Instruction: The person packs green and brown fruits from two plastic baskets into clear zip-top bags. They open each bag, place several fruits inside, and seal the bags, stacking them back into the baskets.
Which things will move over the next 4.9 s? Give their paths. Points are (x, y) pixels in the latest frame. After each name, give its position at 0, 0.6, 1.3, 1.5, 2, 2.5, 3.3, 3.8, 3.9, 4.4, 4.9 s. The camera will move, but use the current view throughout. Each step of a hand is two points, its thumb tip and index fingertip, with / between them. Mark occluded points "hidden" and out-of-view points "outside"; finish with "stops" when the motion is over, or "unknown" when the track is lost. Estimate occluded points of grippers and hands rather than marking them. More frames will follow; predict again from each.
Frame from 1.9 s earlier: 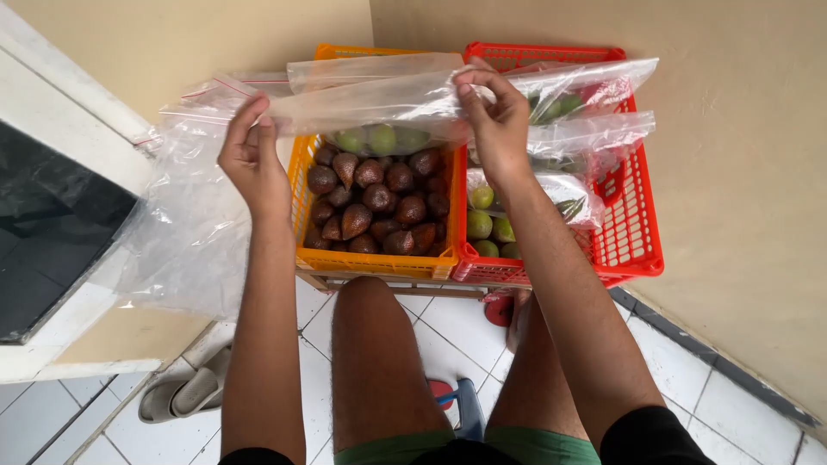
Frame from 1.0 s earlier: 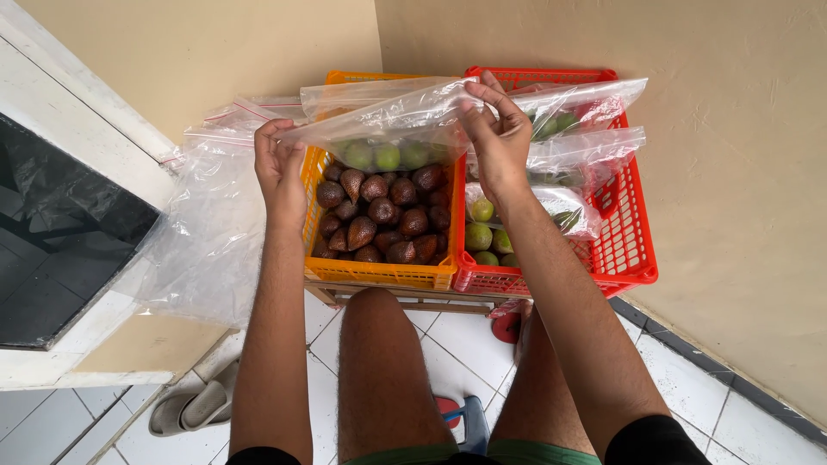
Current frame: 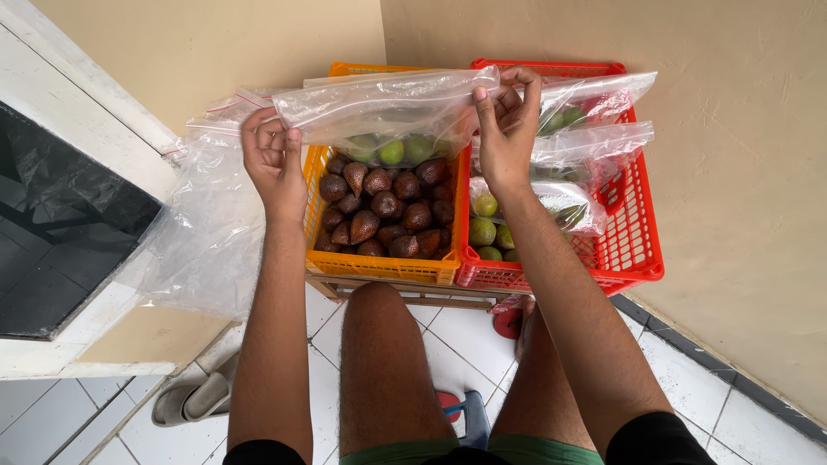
clear zip bag of green fruits: (385, 124) (381, 125) (381, 133) (380, 135) (381, 139) (385, 138) (387, 142) (387, 142) (387, 141) (373, 137) (373, 134)
left hand: (294, 128)/(275, 113) (304, 139)/(289, 110) (289, 131)/(290, 123) (288, 130)/(291, 125) (290, 130)/(300, 130) (305, 142)/(304, 130) (308, 141)/(320, 135) (322, 139)/(316, 136) (321, 137)/(315, 138) (319, 133)/(316, 132) (338, 135)/(336, 113)
right hand: (480, 88)/(501, 81) (458, 105)/(477, 74) (459, 109)/(467, 89) (463, 105)/(468, 98) (468, 108)/(460, 109) (469, 137)/(454, 106) (467, 133)/(451, 117) (452, 136)/(451, 125) (450, 136)/(453, 126) (389, 157)/(378, 120) (384, 151)/(387, 108)

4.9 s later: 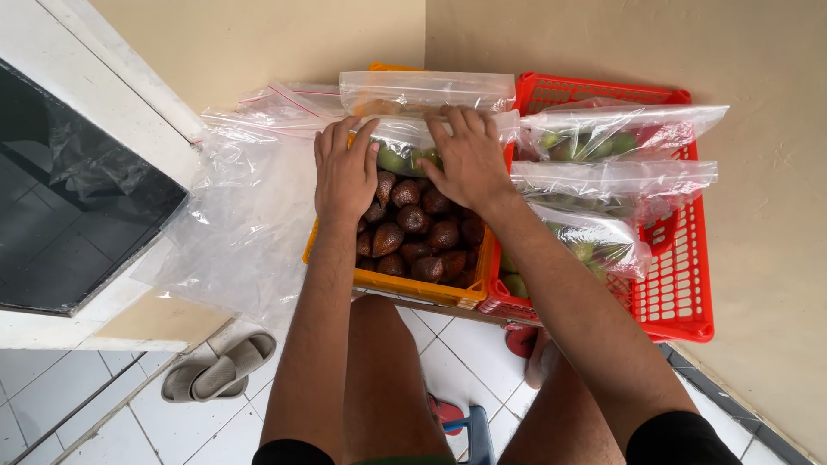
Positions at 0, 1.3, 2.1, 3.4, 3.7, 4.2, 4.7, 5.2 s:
empty clear zip bag: (246, 217) (246, 217) (246, 217) (412, 96) (361, 131) (396, 183) (404, 183) (405, 179)
left hand: (374, 144)/(374, 120) (381, 153)/(374, 135) (314, 140)/(314, 119) (341, 87)/(350, 100) (319, 142)/(345, 127) (440, 235)/(412, 189) (421, 240)/(422, 229) (394, 214)/(403, 210)
right hand: (420, 165)/(428, 120) (468, 157)/(478, 136) (445, 143)/(446, 135) (440, 159)/(439, 142) (446, 147)/(446, 135) (475, 107)/(467, 112) (505, 90)/(480, 98) (496, 88)/(472, 94)

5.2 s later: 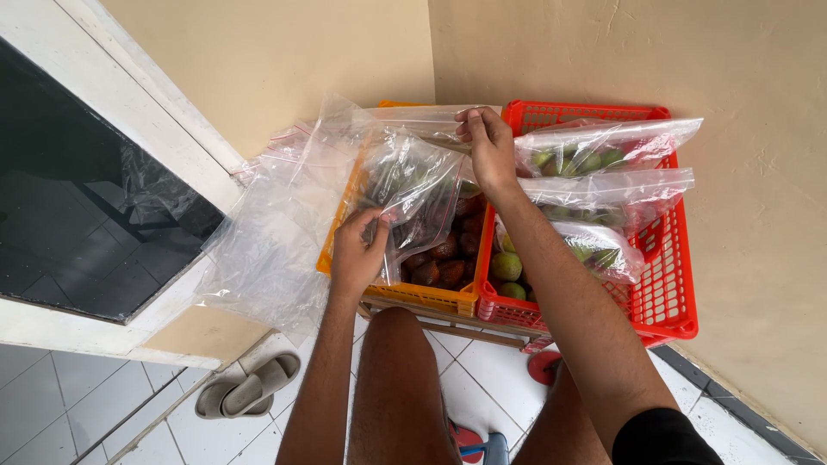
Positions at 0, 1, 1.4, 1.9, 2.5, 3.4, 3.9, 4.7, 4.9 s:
empty clear zip bag: (394, 187) (371, 184) (369, 183) (370, 185) (363, 188) (356, 207) (393, 259) (401, 297) (394, 303)
left hand: (387, 218)/(396, 216) (350, 205)/(367, 216) (348, 202)/(366, 213) (345, 204)/(363, 213) (347, 206)/(363, 216) (362, 282)/(352, 202) (352, 314)/(344, 297) (373, 313)/(380, 306) (350, 295)/(362, 298)
right hand: (475, 110)/(455, 116) (424, 145)/(421, 131) (427, 140)/(425, 139) (426, 149)/(425, 146) (419, 160)/(424, 158) (446, 196)/(442, 191) (481, 302)/(476, 300) (525, 281)/(507, 289) (518, 286)/(503, 287)

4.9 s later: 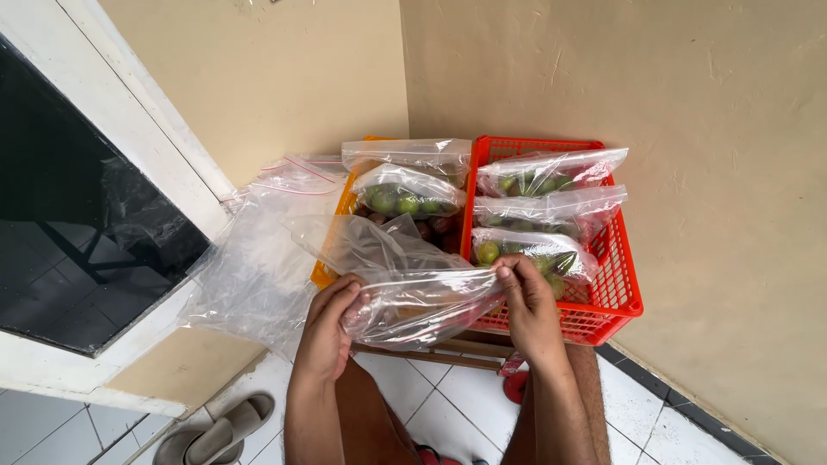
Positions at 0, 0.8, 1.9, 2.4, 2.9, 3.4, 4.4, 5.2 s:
empty clear zip bag: (401, 282) (418, 273) (440, 277) (478, 275) (480, 270) (457, 263) (486, 253) (463, 242)
left hand: (355, 287)/(366, 289) (341, 266)/(352, 269) (339, 275)/(350, 274) (393, 316)/(401, 303) (396, 308)/(401, 302) (373, 303)/(356, 265) (376, 321)/(351, 322) (402, 273)/(375, 246)
right hand: (502, 269)/(490, 273) (522, 292)/(512, 285) (541, 286)/(521, 266) (571, 263)/(561, 255) (573, 261)/(562, 257) (535, 305)/(543, 244) (621, 339)/(610, 348) (544, 271)/(531, 233)

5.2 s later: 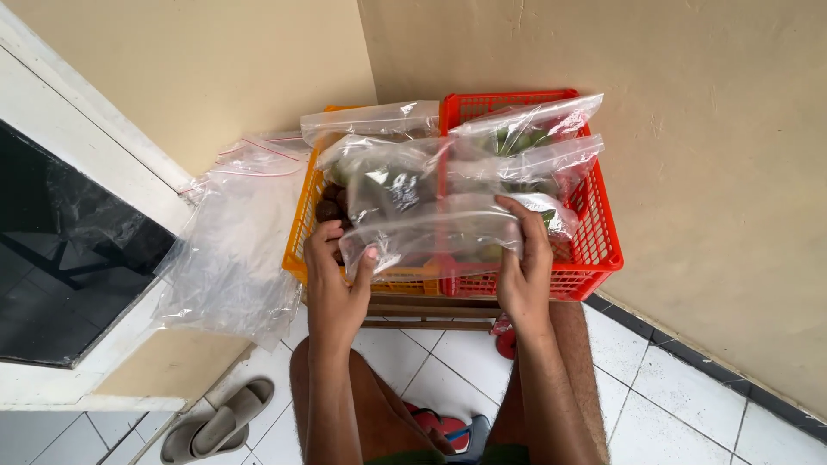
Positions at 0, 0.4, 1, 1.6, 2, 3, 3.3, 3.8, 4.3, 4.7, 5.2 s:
empty clear zip bag: (429, 213) (427, 209) (453, 221) (410, 208) (419, 215) (415, 226) (416, 254) (407, 258) (390, 245) (359, 229) (395, 240)
left hand: (369, 252)/(338, 226) (374, 266)/(364, 233) (377, 285)/(368, 244) (321, 271)/(315, 243) (337, 266)/(331, 254) (358, 268)/(349, 254) (351, 279)/(361, 273) (324, 263)/(332, 255) (297, 263)/(308, 255) (285, 267)/(286, 239) (345, 265)/(344, 244)
right hand: (515, 235)/(499, 197) (507, 257)/(493, 215) (530, 233)/(506, 209) (510, 245)/(503, 213) (514, 240)/(513, 211) (497, 251)/(487, 231) (518, 244)/(500, 249) (508, 250)/(498, 248) (494, 254)/(471, 254) (487, 242)/(470, 232) (493, 240)/(490, 226)

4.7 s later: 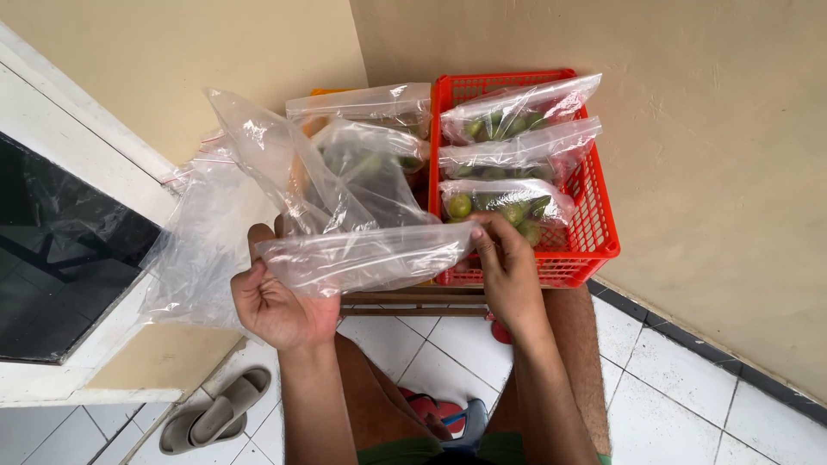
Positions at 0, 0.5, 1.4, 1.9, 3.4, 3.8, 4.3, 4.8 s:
empty clear zip bag: (346, 220) (385, 229) (418, 230) (450, 248) (441, 213) (432, 204) (424, 213) (428, 217)
left hand: (270, 260)/(270, 231) (334, 256)/(333, 234) (307, 248)/(318, 242) (369, 278)/(377, 281) (388, 274)/(345, 243) (338, 262)/(328, 238) (326, 261)/(317, 250) (336, 264)/(328, 253)
right hand: (480, 231)/(463, 220) (487, 228)/(484, 213) (530, 230)/(526, 231) (551, 224)/(531, 235) (499, 229)/(556, 205) (530, 220)/(526, 222) (516, 225)/(512, 211) (525, 232)/(524, 224)

